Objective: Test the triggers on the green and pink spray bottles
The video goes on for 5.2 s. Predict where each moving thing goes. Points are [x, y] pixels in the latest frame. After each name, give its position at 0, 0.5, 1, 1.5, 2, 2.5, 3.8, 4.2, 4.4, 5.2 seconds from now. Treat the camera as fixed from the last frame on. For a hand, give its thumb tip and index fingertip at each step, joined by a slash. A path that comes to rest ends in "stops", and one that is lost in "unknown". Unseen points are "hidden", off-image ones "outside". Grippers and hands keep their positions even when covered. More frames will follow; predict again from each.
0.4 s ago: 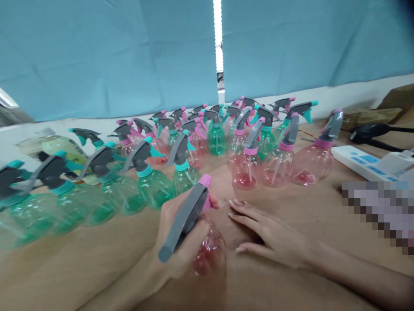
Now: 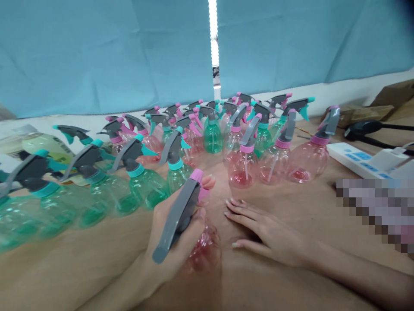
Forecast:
left hand: [204, 209]/[212, 184] [204, 208]/[213, 189] [204, 208]/[216, 193] [204, 210]/[211, 196] [199, 213]/[212, 204] [198, 217]/[208, 206] [203, 208]/[210, 190] [202, 209]/[208, 190] [202, 208]/[208, 188] [202, 207]/[210, 195]

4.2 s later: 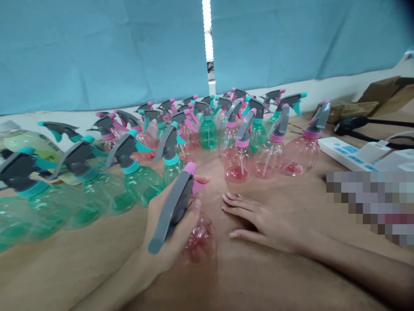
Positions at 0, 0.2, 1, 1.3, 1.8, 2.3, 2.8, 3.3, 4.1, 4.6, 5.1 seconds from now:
left hand: [198, 203]/[203, 184] [198, 202]/[204, 183] [198, 201]/[206, 189] [198, 205]/[203, 199] [199, 201]/[204, 190] [200, 199]/[205, 197] [198, 201]/[205, 185] stops

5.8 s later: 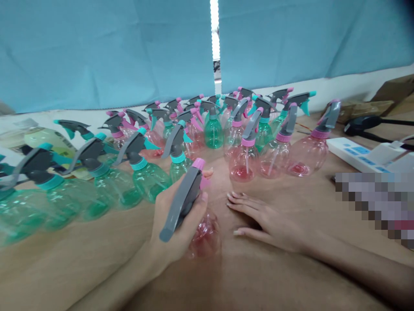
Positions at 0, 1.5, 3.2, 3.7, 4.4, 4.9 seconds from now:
pink spray bottle with gray head: [199, 220] [200, 220] hidden [225, 195] [215, 167] [213, 162]
left hand: [206, 195]/[208, 195] [207, 195]/[211, 187] unknown
right hand: [238, 236]/[227, 204] [237, 236]/[226, 205] [231, 249]/[223, 200] [211, 217]/[215, 180] [214, 175]/[220, 159] [213, 171]/[218, 152]

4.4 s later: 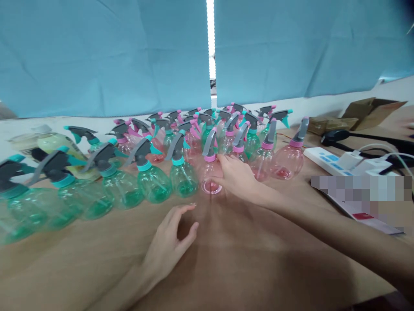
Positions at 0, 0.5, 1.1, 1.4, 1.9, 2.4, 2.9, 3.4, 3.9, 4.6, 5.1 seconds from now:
pink spray bottle with gray head: [211, 169] [208, 166] [211, 159] stops
pink spray bottle with gray head: [238, 151] [238, 151] [238, 157] [238, 158] [245, 167] [256, 189] [218, 202] [197, 197] [195, 197] [200, 191] [201, 190]
left hand: [194, 223]/[195, 210] [203, 220]/[208, 212] [211, 210]/[216, 205] [214, 208]/[218, 205] [220, 200]/[224, 196] [254, 182]/[242, 158] [215, 189]/[219, 183] [203, 192]/[200, 194] [202, 192]/[211, 184] [206, 191]/[203, 190] [207, 189]/[200, 190]
right hand: [210, 178]/[215, 163] [209, 174]/[214, 158] [240, 163]/[247, 147] [231, 162]/[241, 144] [234, 175]/[244, 166] [233, 211]/[240, 191] [218, 218]/[215, 196] [230, 197]/[224, 190] [229, 200]/[224, 189] stops

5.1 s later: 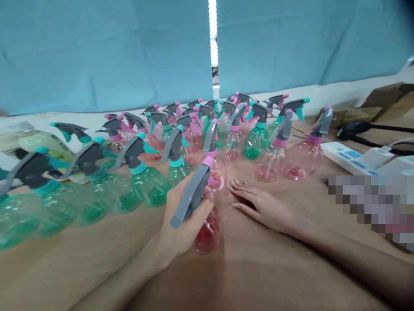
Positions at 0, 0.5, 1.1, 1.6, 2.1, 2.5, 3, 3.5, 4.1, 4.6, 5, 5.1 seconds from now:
left hand: [210, 198]/[202, 200] [208, 198]/[201, 201] [208, 198]/[200, 200] [207, 203]/[202, 207] [206, 199]/[203, 203] [210, 197]/[204, 201] [210, 196]/[204, 200] [209, 197]/[211, 194] [209, 201]/[208, 200] [207, 199]/[201, 203] [206, 198]/[208, 201] [206, 197]/[207, 198]

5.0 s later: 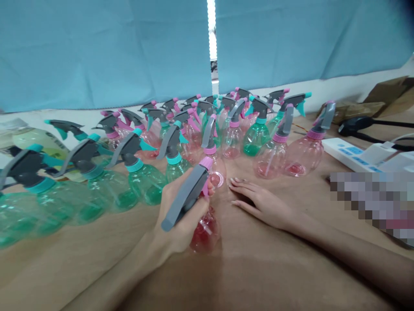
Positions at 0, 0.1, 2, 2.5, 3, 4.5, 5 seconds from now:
left hand: [204, 196]/[206, 198] [204, 195]/[205, 196] [205, 200]/[213, 192] [205, 197]/[200, 201] [207, 196]/[211, 190] [206, 198]/[208, 195] [203, 198]/[201, 201]

